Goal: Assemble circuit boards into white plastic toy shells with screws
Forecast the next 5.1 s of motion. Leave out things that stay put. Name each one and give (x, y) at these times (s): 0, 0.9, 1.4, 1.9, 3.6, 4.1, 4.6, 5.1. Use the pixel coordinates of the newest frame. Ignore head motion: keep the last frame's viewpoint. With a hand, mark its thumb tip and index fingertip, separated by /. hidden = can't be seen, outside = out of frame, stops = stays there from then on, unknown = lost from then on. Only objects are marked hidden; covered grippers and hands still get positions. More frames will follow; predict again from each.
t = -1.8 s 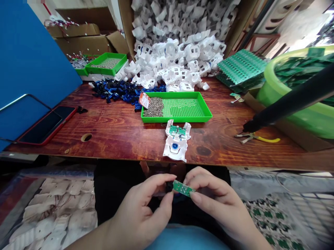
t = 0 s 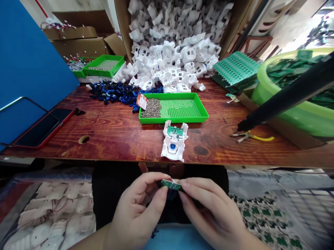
small green circuit board with black bracket: (171, 185) (157, 174) (160, 174) (163, 178) (179, 149) (174, 157) (168, 163) (168, 162)
white plastic toy shell with green board: (174, 142) (174, 142) (174, 142) (174, 142) (174, 140) (172, 147) (165, 151) (162, 152)
left hand: (167, 187)/(171, 177) (153, 176)/(154, 167) (155, 174)/(156, 165) (161, 178)/(159, 167) (180, 156)/(179, 144) (177, 163)/(170, 147) (174, 165)/(165, 149) (173, 166)/(166, 148)
right hand: (188, 195)/(181, 187) (168, 196)/(166, 173) (165, 192)/(166, 173) (169, 194)/(170, 176) (186, 161)/(180, 149) (183, 167)/(177, 155) (180, 168)/(173, 159) (180, 170)/(171, 158)

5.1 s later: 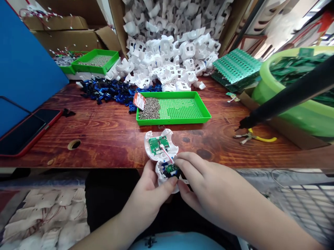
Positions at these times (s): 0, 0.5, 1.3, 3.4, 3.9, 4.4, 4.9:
small green circuit board with black bracket: (170, 169) (166, 171) (166, 175) hidden hidden (170, 147) (170, 148)
white plastic toy shell with green board: (164, 159) (164, 161) (164, 166) hidden hidden (170, 141) (170, 143)
black electric screwdriver: (293, 92) (293, 92) hidden (227, 33) (222, 40) (235, 41) (213, 58)
left hand: (176, 175)/(167, 153) (173, 171)/(164, 146) (168, 177)/(162, 152) unknown
right hand: (183, 179)/(173, 165) (179, 180)/(171, 169) (186, 175)/(183, 162) (204, 52)/(204, 59) (198, 58)/(202, 63) (235, 26)/(224, 40) (224, 33)/(200, 63)

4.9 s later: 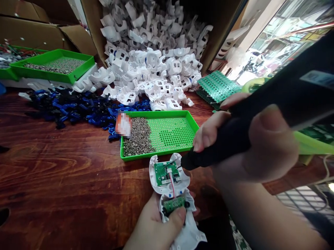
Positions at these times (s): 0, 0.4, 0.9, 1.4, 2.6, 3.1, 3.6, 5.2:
black electric screwdriver: (271, 111) (264, 119) (278, 117) (230, 66) hidden hidden hidden hidden
left hand: (191, 205)/(183, 189) (192, 206)/(184, 192) (193, 206)/(186, 192) (194, 210)/(184, 189) (186, 203)/(174, 176) (187, 202)/(174, 174) (184, 200)/(177, 182) (191, 208)/(179, 181)

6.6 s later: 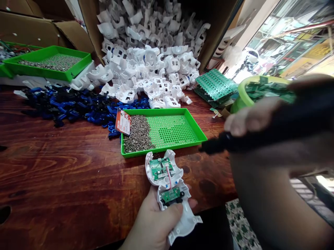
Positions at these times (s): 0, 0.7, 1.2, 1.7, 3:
black electric screwdriver: (277, 125) (228, 70) (251, 75) (221, 115) (211, 65)
left hand: (190, 199)/(177, 181) (191, 195)/(179, 181) (190, 198)/(179, 181) (191, 200)/(180, 182) (194, 210)/(186, 187)
right hand: (307, 94)/(282, 91) (208, 79)/(209, 85) (256, 62)/(240, 71) unknown

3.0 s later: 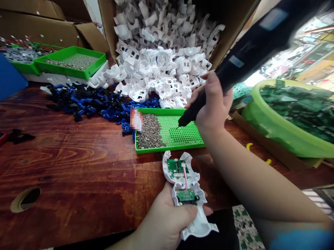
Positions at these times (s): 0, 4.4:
left hand: (210, 207)/(199, 186) (199, 199)/(185, 172)

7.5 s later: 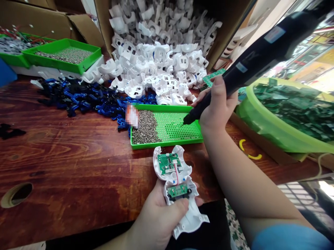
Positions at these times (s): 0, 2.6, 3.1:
small green circuit board with black bracket: (178, 190) (177, 189) (189, 228)
white plastic toy shell with green board: (177, 185) (176, 181) (189, 218)
left hand: (194, 196)/(185, 178) (201, 193)/(181, 156) outside/(197, 211)

